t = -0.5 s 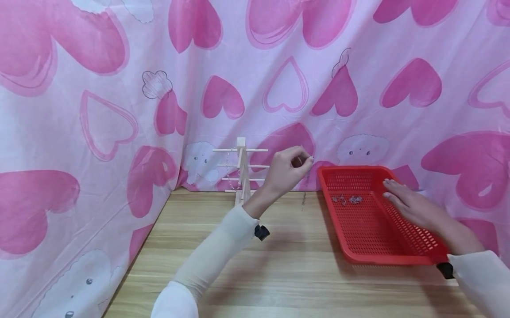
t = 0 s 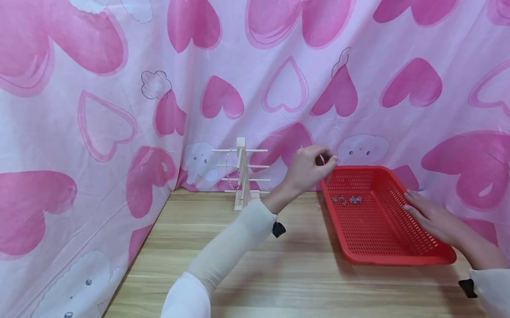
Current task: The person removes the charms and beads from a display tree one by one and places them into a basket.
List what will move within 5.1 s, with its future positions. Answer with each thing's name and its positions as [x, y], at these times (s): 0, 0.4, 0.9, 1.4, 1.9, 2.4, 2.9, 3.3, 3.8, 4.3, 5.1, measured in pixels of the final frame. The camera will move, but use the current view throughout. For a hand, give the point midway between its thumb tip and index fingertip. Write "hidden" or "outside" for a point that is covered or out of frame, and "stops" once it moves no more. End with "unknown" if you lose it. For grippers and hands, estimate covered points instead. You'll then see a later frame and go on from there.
thin silver chain necklace with charm: [328, 182] [345, 187] [353, 191] [355, 203] [353, 213] [351, 223] stops
left hand: [338, 161] [356, 163] [370, 165] [373, 179] [373, 195] [371, 206] [366, 210] [367, 211] [363, 207] [342, 191] [295, 155]
right hand: [408, 201] [413, 208] [415, 209] [416, 210] [416, 210] [415, 210] [415, 210] [414, 210] [414, 210] [401, 195] [313, 188]

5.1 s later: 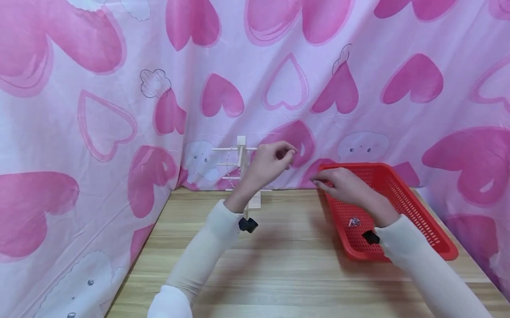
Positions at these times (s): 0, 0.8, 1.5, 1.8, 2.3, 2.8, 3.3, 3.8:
left hand: [296, 153] [226, 148] [227, 156] [231, 159] [233, 160] [230, 157] [228, 157] [222, 153]
right hand: [315, 186] [268, 192] [256, 199] [255, 200] [256, 209] [254, 214] unknown

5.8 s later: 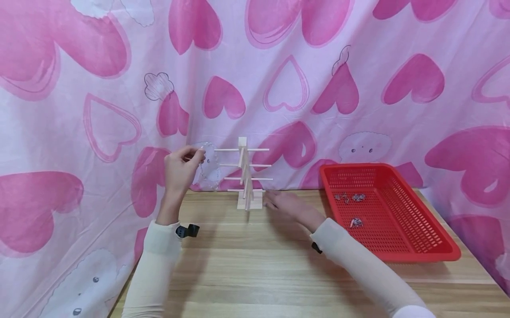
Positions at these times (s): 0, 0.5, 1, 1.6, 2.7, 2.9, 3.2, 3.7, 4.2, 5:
white bead necklace: [209, 166] [221, 165] [235, 163] [275, 161] [342, 172] [352, 175] [367, 182] [377, 192] [367, 203] [362, 217]
left hand: [202, 151] [213, 149] [230, 146] [272, 143] [348, 152] [360, 156] [377, 163] [386, 174] [378, 188] [371, 204]
right hand: [264, 200] [284, 185] [323, 177] [376, 179] [412, 197] stops

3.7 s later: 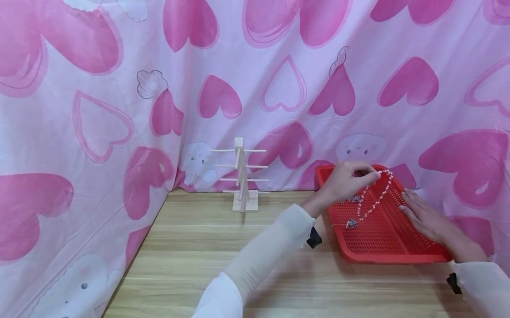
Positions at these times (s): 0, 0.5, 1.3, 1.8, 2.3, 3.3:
white bead necklace: [374, 194] [364, 205] [358, 219] [356, 218] stops
left hand: [383, 177] [375, 190] [367, 206] [364, 205] [360, 203] [356, 198]

